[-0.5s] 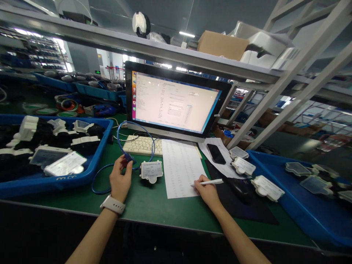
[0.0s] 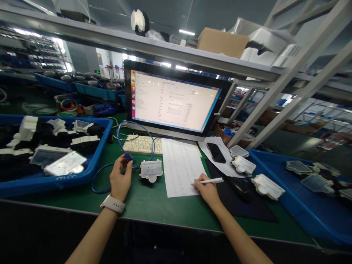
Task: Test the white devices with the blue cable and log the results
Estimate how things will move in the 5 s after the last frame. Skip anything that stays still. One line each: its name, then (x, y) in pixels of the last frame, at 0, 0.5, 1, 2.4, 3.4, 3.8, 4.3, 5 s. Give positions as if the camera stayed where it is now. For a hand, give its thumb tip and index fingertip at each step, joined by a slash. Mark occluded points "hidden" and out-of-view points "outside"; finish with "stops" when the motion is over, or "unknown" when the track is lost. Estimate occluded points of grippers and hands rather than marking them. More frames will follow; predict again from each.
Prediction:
white pen: (209, 181) (208, 181) (211, 180) (213, 188) (217, 181) (222, 181) (215, 179) (214, 181)
right hand: (195, 180)/(199, 186) (195, 180)/(199, 186) (196, 179)/(201, 185) (202, 177)/(200, 176) (205, 177)/(199, 177) (207, 177)/(203, 178) (204, 180)/(205, 184) (203, 181)/(205, 186)

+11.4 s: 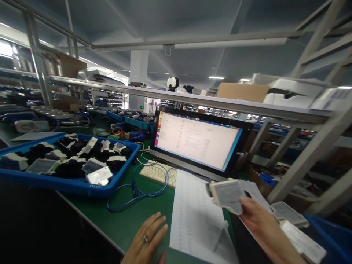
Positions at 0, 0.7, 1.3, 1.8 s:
white device with clear labelled lid: (227, 195) (157, 208) (158, 205) (160, 203)
left hand: (157, 245)/(168, 228) (149, 225)/(156, 212) (156, 219)/(159, 209) (156, 218)/(160, 206)
right hand: (237, 194)/(234, 194) (178, 224)/(181, 218) (264, 229)/(257, 238) (261, 224)/(256, 242)

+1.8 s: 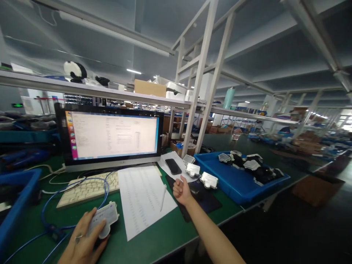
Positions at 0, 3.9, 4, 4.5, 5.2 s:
left hand: (104, 236)/(106, 221) (99, 242)/(105, 226) (99, 241)/(105, 226) (98, 239)/(107, 223) (100, 238)/(105, 221)
right hand: (179, 174)/(180, 185) (182, 181)/(183, 189) stops

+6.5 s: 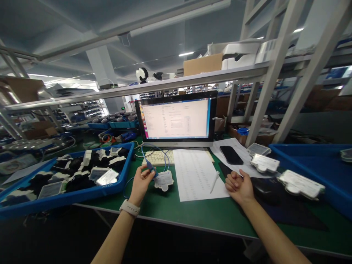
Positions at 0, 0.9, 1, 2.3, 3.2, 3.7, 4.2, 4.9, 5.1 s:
blue cable with connector: (150, 167) (156, 171) (156, 171) (159, 176) (159, 176) (159, 176) (159, 176) (140, 175) (140, 173)
left hand: (155, 172)/(150, 167) (158, 175)/(158, 169) (159, 175)/(157, 169) (159, 181)/(159, 175) (158, 181)/(159, 175) (158, 181)/(159, 175) (158, 181)/(159, 175) (144, 175)/(140, 172) (145, 175)/(141, 172)
right hand: (237, 170)/(236, 178) (237, 170)/(235, 178) (237, 170)/(235, 178) (254, 191)/(250, 179) (254, 191)/(250, 179) (254, 191)/(250, 179) (254, 191)/(250, 179) (208, 182)/(218, 187) (210, 182)/(218, 186)

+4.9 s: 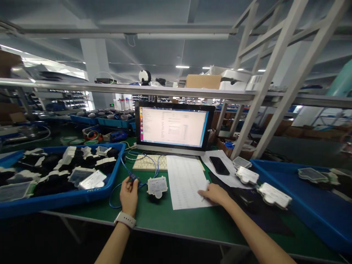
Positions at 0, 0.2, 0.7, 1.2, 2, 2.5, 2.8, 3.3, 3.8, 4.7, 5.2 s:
white pen: (205, 192) (205, 193) (212, 194) (211, 194) (213, 194) (213, 193) (213, 193) (220, 191) stops
right hand: (199, 190)/(209, 195) (201, 190)/(209, 194) (201, 194)/(203, 198) (201, 195)/(203, 201) (202, 195)/(204, 200) (203, 195)/(205, 200) (204, 195)/(206, 200) (207, 189)/(210, 197) (207, 189)/(206, 193) (208, 190)/(209, 195) (209, 191)/(209, 196)

